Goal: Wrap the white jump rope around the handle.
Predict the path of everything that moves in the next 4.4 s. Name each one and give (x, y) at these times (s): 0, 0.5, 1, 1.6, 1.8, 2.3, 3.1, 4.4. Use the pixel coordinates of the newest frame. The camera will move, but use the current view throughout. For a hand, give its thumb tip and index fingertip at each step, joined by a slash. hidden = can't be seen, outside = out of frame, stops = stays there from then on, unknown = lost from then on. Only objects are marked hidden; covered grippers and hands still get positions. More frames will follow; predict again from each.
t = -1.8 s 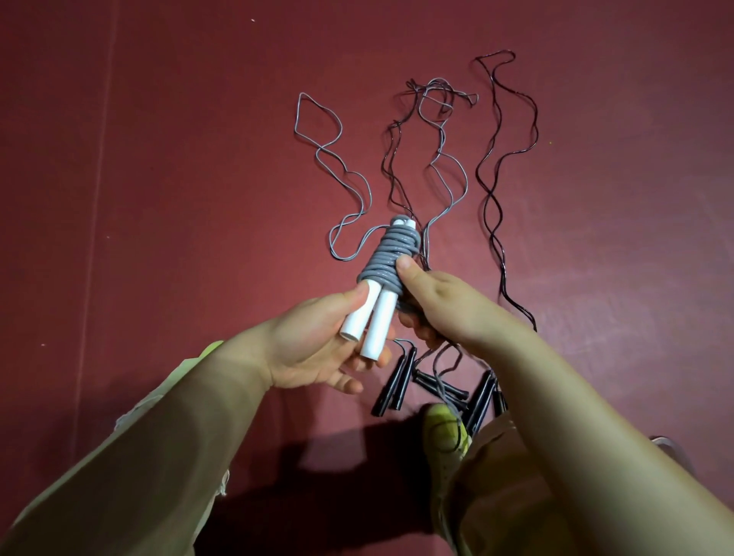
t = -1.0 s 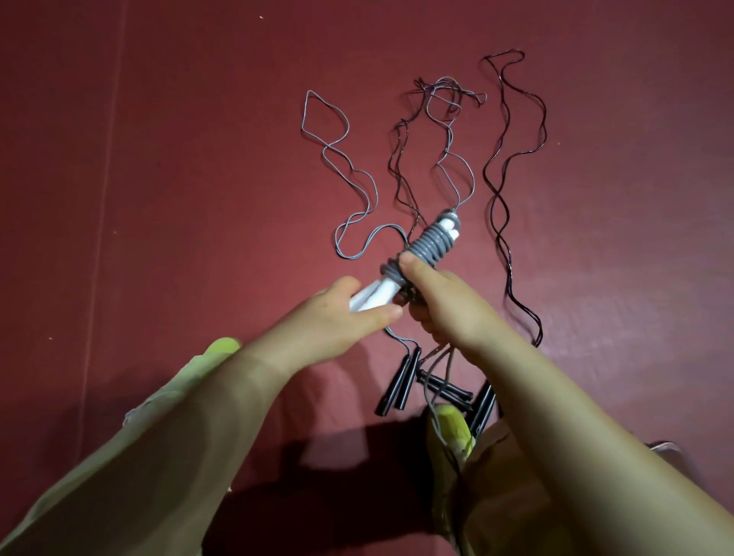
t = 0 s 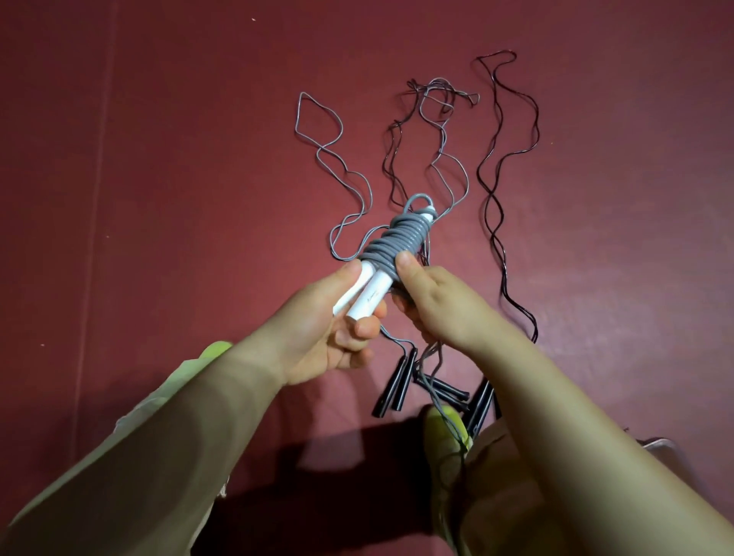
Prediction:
jump rope with white handles: (388, 254) (393, 285) (388, 296) (395, 269) (396, 271) (381, 280) (381, 288) (380, 286)
left hand: (369, 259)/(387, 311) (379, 291)/(360, 338) (380, 323)/(352, 321) (336, 245)/(406, 318) (365, 263)/(428, 331) (357, 266)/(382, 323) (375, 306)/(354, 310) (359, 272)/(378, 326)
right hand: (392, 247)/(404, 306) (392, 260)/(395, 332) (393, 267)/(401, 316) (408, 248)/(429, 277) (409, 258)/(413, 277) (394, 262)/(386, 303) (386, 265)/(395, 316) (389, 262)/(395, 316)

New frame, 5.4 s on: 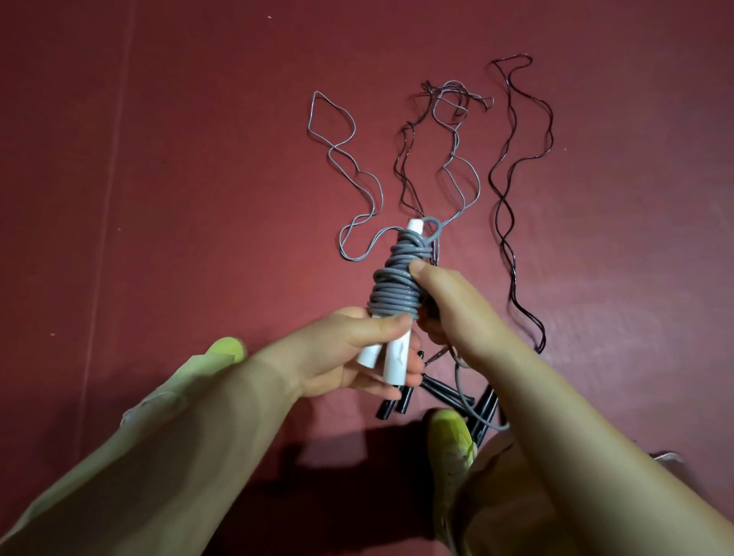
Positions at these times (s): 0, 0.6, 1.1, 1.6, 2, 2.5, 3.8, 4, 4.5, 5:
jump rope with white handles: (396, 293) (401, 294) (415, 288) (423, 285) (413, 297) (423, 283) (403, 300) (391, 301) (396, 292) (363, 286)
left hand: (411, 325)/(415, 346) (398, 285)/(416, 348) (426, 300)/(390, 332) (421, 286)/(415, 310) (427, 319)/(387, 314) (406, 269)/(424, 333) (423, 315)/(405, 334) (411, 319)/(396, 329) (419, 300)/(409, 267) (371, 291)/(366, 294)
right hand: (406, 265)/(419, 295) (406, 255)/(420, 313) (419, 256)/(415, 303) (428, 244)/(440, 294) (432, 266)/(428, 303) (438, 244)/(446, 290) (422, 259)/(439, 313) (417, 267)/(431, 320) (423, 262)/(422, 318) (422, 306)/(413, 301)

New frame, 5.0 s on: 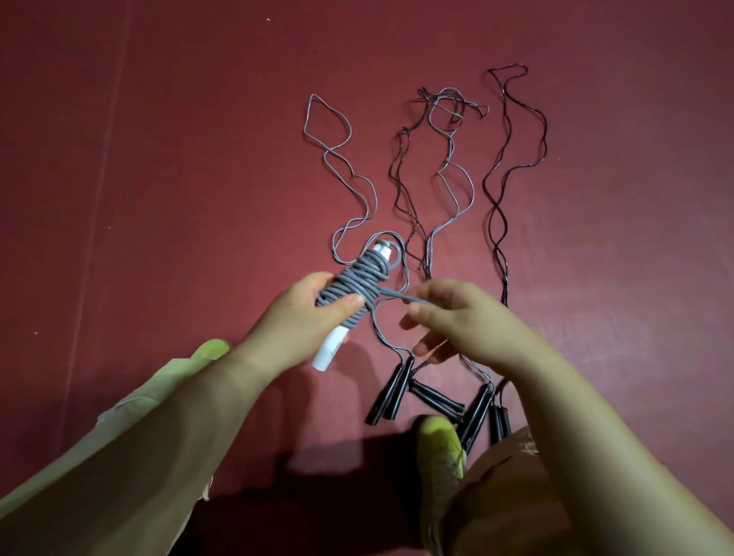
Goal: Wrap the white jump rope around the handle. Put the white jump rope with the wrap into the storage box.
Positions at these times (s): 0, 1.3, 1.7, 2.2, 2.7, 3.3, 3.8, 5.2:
jump rope with white handles: (351, 291) (360, 304) (362, 330) (368, 355) (375, 330) (385, 339) (408, 313) (595, 493)
left hand: (358, 296)/(354, 298) (377, 314)/(373, 266) (384, 352)/(392, 266) (388, 374)/(408, 287) (388, 340)/(392, 295) (392, 360)/(406, 323) (423, 312)/(431, 289) (672, 496)/(635, 489)
right hand: (410, 312)/(400, 307) (410, 260)/(409, 261) (398, 278)/(396, 287) (383, 295)/(399, 306) (410, 257)/(393, 282) (419, 272)/(421, 286) (460, 236)/(450, 259) (650, 519)/(641, 523)

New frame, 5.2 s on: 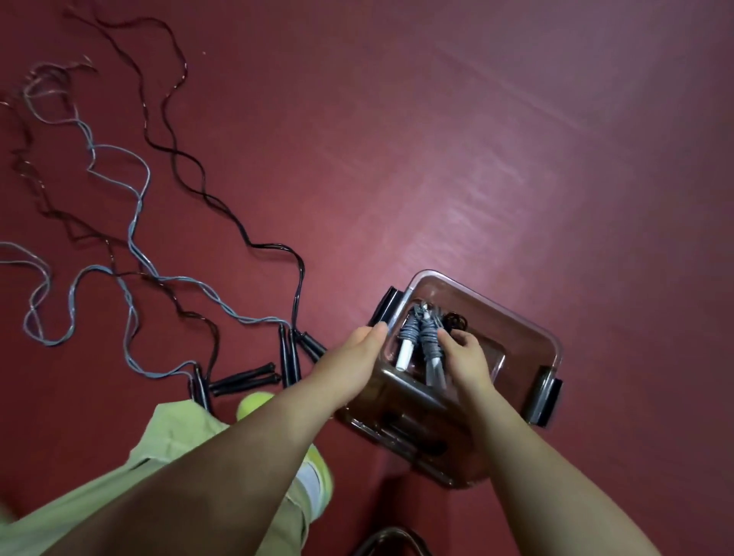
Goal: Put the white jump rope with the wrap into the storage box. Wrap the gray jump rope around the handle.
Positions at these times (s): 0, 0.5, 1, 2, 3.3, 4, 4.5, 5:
gray jump rope with black handles: (201, 387) (201, 387) (201, 387) outside outside outside outside outside
left hand: (381, 319)/(382, 327) (83, 302)/(123, 311) (72, 414)/(99, 414) (23, 433)/(74, 423) outside outside outside outside
right hand: (435, 328)/(446, 330) (201, 305)/(204, 315) (140, 367)/(151, 369) outside outside outside outside outside

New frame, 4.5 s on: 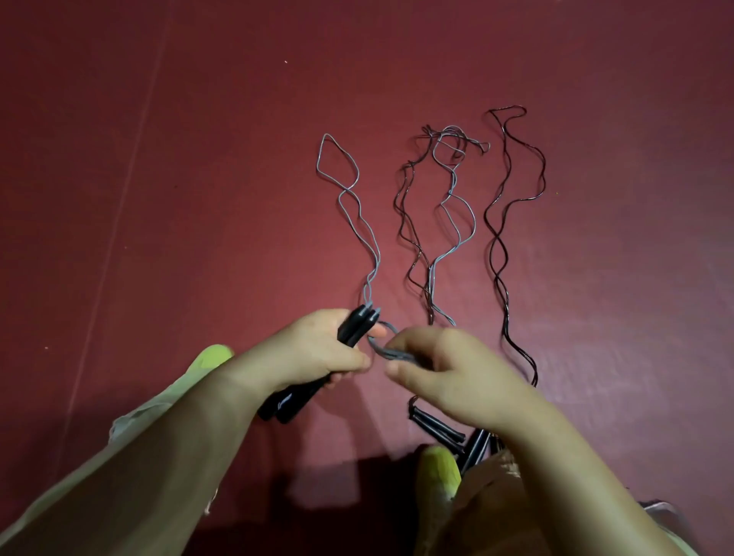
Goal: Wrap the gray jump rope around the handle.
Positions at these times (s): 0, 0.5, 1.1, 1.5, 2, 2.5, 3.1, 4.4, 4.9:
gray jump rope with black handles: (333, 355) (362, 398) (349, 369) (349, 358) (321, 359) (389, 392) (398, 380) (385, 341) (382, 345)
left hand: (365, 365)/(384, 338) (423, 416)/(437, 405) (402, 354)/(393, 347) (397, 321)/(400, 315) (360, 347)/(359, 336) (423, 406)/(414, 399) (442, 394)/(427, 382) (420, 346)/(399, 351) (397, 369)/(368, 345)
right hand: (378, 360)/(388, 368) (403, 327)/(415, 342) (400, 317)/(396, 337) (397, 302)/(416, 348) (378, 360)/(364, 362) (400, 345)/(410, 324) (418, 316)/(437, 324) (430, 291)/(434, 336) (405, 307)/(417, 339)

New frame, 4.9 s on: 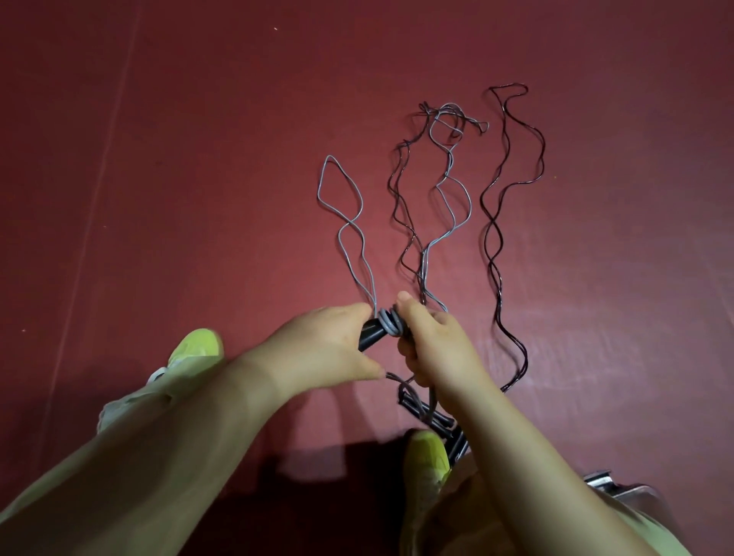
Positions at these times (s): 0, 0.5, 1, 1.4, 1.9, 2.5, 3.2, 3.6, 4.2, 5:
gray jump rope with black handles: (369, 334) (375, 334) (375, 316) (394, 318) (399, 315) (382, 310) (408, 325) (392, 311) (390, 295) (410, 329)
left hand: (384, 359)/(354, 334) (393, 289)/(407, 344) (371, 299)/(360, 337) (401, 320)/(378, 314) (397, 279)/(429, 351) (395, 296)/(381, 338) (386, 275)/(431, 363) (381, 282)/(404, 348) (384, 287)/(358, 326) (403, 289)/(439, 372)
right hand: (395, 294)/(406, 328) (422, 274)/(399, 316) (406, 287)/(380, 331) (407, 287)/(409, 327) (439, 260)/(395, 295) (416, 273)/(401, 328) (455, 271)/(444, 318) (438, 255)/(412, 325) (435, 272)/(400, 334) (436, 276)/(425, 308)

